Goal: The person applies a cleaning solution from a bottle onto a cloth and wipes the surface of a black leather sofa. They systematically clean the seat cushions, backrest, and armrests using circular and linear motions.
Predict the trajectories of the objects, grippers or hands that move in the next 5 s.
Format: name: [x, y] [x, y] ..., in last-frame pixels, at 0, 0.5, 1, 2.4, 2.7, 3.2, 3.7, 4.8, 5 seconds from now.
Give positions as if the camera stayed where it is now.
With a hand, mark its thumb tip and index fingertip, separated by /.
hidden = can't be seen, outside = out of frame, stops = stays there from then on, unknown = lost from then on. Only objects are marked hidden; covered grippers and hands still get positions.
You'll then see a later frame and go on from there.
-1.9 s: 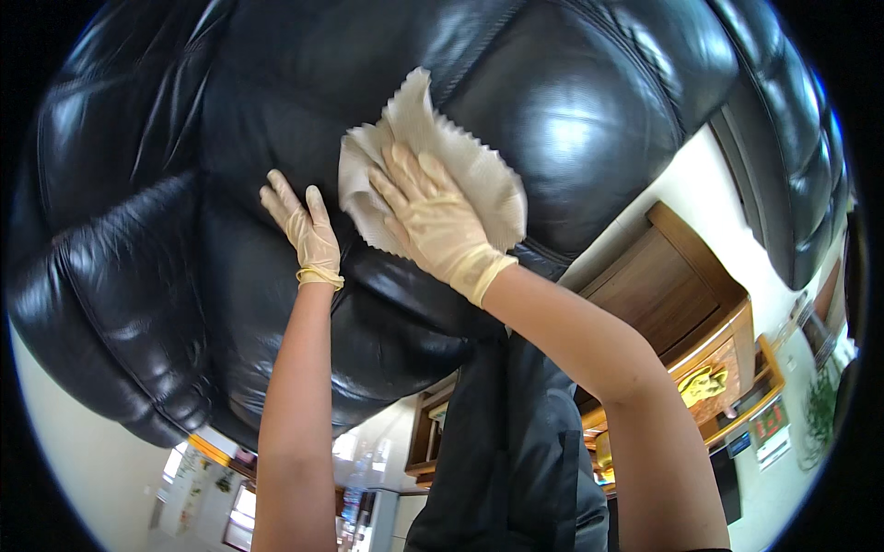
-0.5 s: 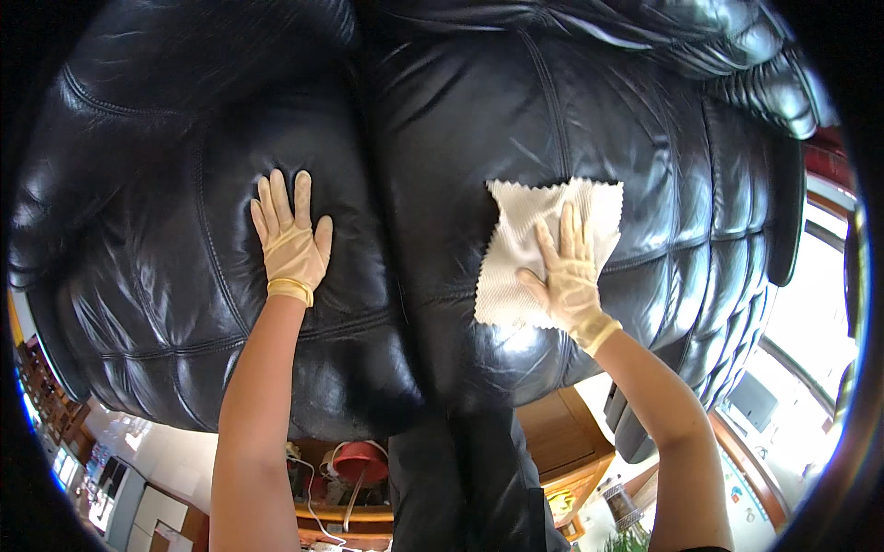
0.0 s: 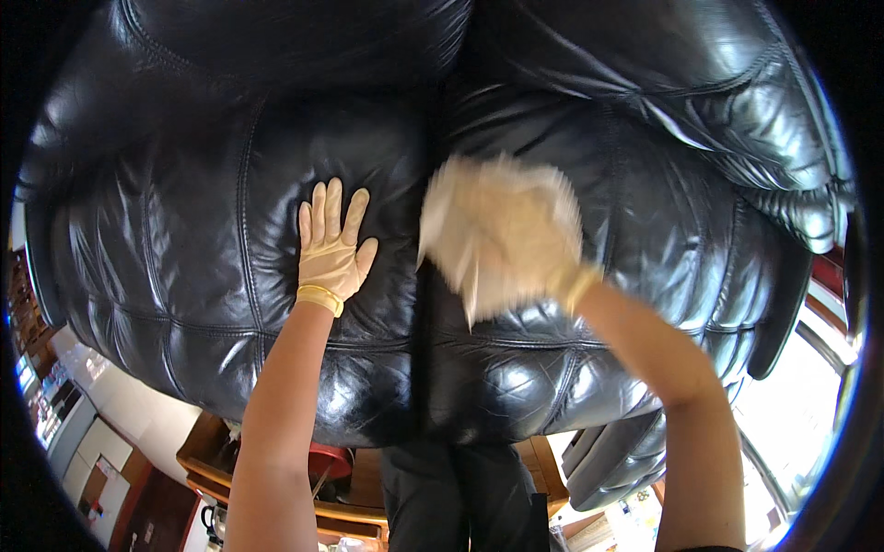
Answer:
beige cleaning cloth: [495, 232] [486, 237] [549, 307] [710, 235] [648, 229] [680, 247] [649, 339] [612, 406] [551, 401]
left hand: [373, 237]/[364, 186] [376, 238]/[365, 190] [372, 234]/[363, 186] [347, 228]/[340, 182] [343, 221]/[345, 175] [562, 275]/[547, 228] [559, 258]/[549, 213] [652, 374]/[678, 366] [653, 371]/[681, 359]
right hand: [471, 237]/[454, 189] [454, 252]/[447, 221] [521, 309]/[530, 265] [699, 227]/[712, 207] [647, 248]/[670, 215] [666, 275]/[685, 257] [633, 360]/[661, 345] [621, 403]/[633, 400] [564, 394]/[563, 392]

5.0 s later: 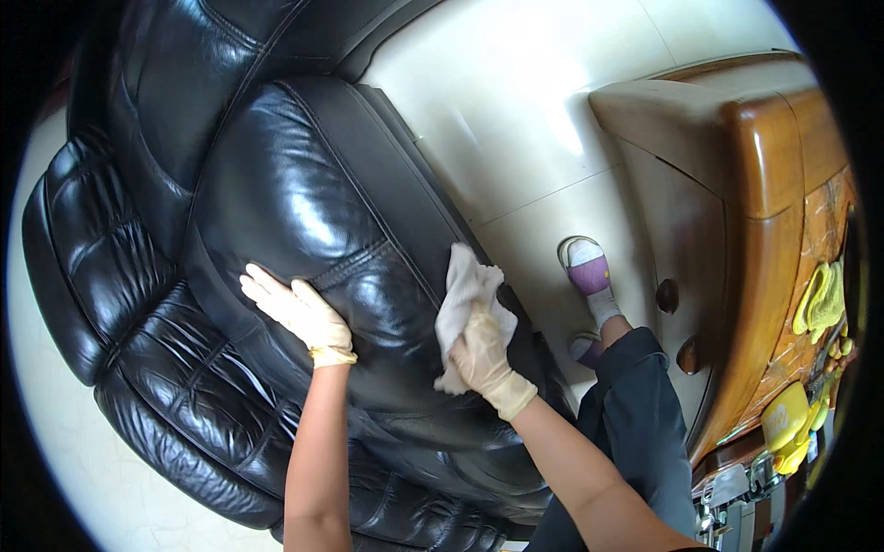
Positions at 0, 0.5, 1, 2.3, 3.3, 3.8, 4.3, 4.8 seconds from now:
beige cleaning cloth: [472, 310] [481, 253] [466, 225] hidden [205, 485] [186, 483] [185, 474] [200, 489]
left hand: [295, 278]/[248, 265] [289, 284]/[245, 270] [292, 261]/[252, 246] outside [317, 526]/[314, 520] [281, 512]/[274, 520] [280, 514]/[279, 515] [285, 513]/[280, 515]
right hand: [440, 326]/[456, 289] [500, 289]/[504, 267] [453, 241]/[464, 206] unknown

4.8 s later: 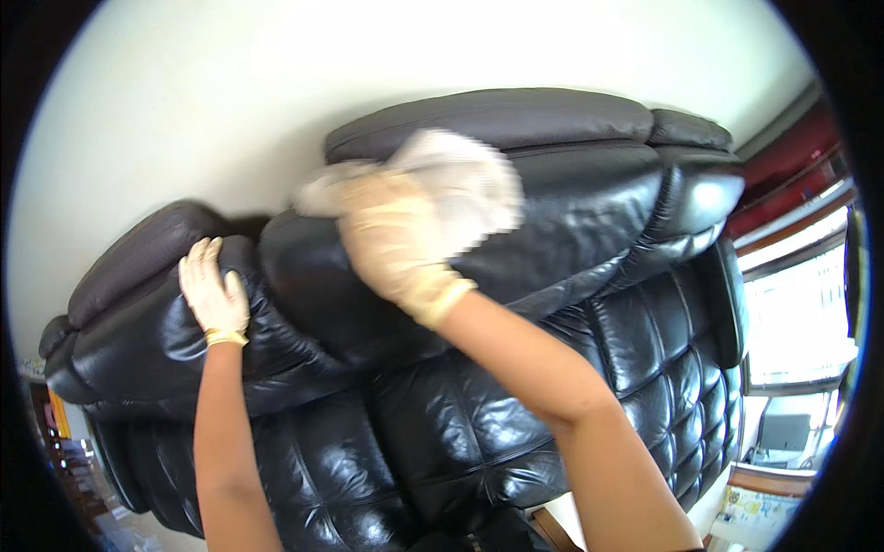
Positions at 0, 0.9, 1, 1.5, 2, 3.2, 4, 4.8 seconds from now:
beige cleaning cloth: [428, 190] [426, 190] [338, 216] [311, 248] [389, 255] [612, 241] [611, 252] [590, 263]
left hand: [228, 272]/[213, 243] [228, 269]/[209, 240] [227, 275]/[209, 246] [231, 274]/[211, 244] [202, 267]/[187, 241] [423, 204]/[432, 156] [414, 185]/[387, 124] [391, 173]/[366, 110]
right hand: [370, 206]/[369, 193] [369, 222]/[358, 196] [316, 266]/[298, 232] [319, 299]/[289, 276] [416, 265]/[406, 223] [578, 217]/[591, 208] [590, 240]/[605, 234] [573, 246]/[576, 246]

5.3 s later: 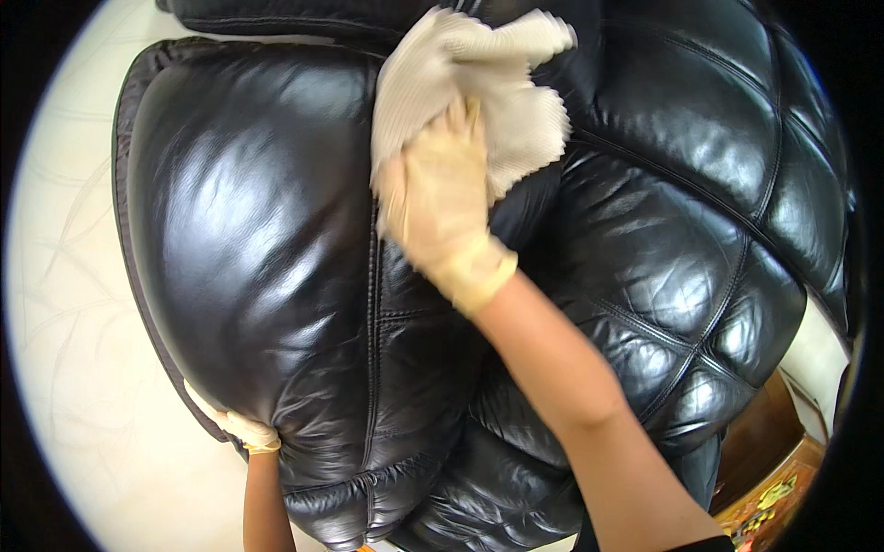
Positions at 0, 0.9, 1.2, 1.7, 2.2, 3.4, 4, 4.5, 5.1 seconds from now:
beige cleaning cloth: [467, 110] [450, 182] [440, 210] [548, 143] [578, 154] [516, 257] [452, 377] [439, 410] [708, 472]
left hand: [219, 405]/[198, 389] [214, 401]/[198, 383] [219, 401]/[195, 385] [235, 401]/[189, 393] [248, 402]/[197, 399] [251, 379]/[212, 404] [220, 399]/[186, 375] [226, 402]/[188, 371] [359, 473]/[347, 454]
right hand: [382, 213]/[394, 202] [402, 287]/[409, 221] [420, 264]/[420, 229] [484, 176]/[494, 144] [569, 160]/[578, 135] [472, 290]/[490, 263] [416, 399]/[419, 379] [447, 459]/[440, 455] [721, 487]/[716, 479]

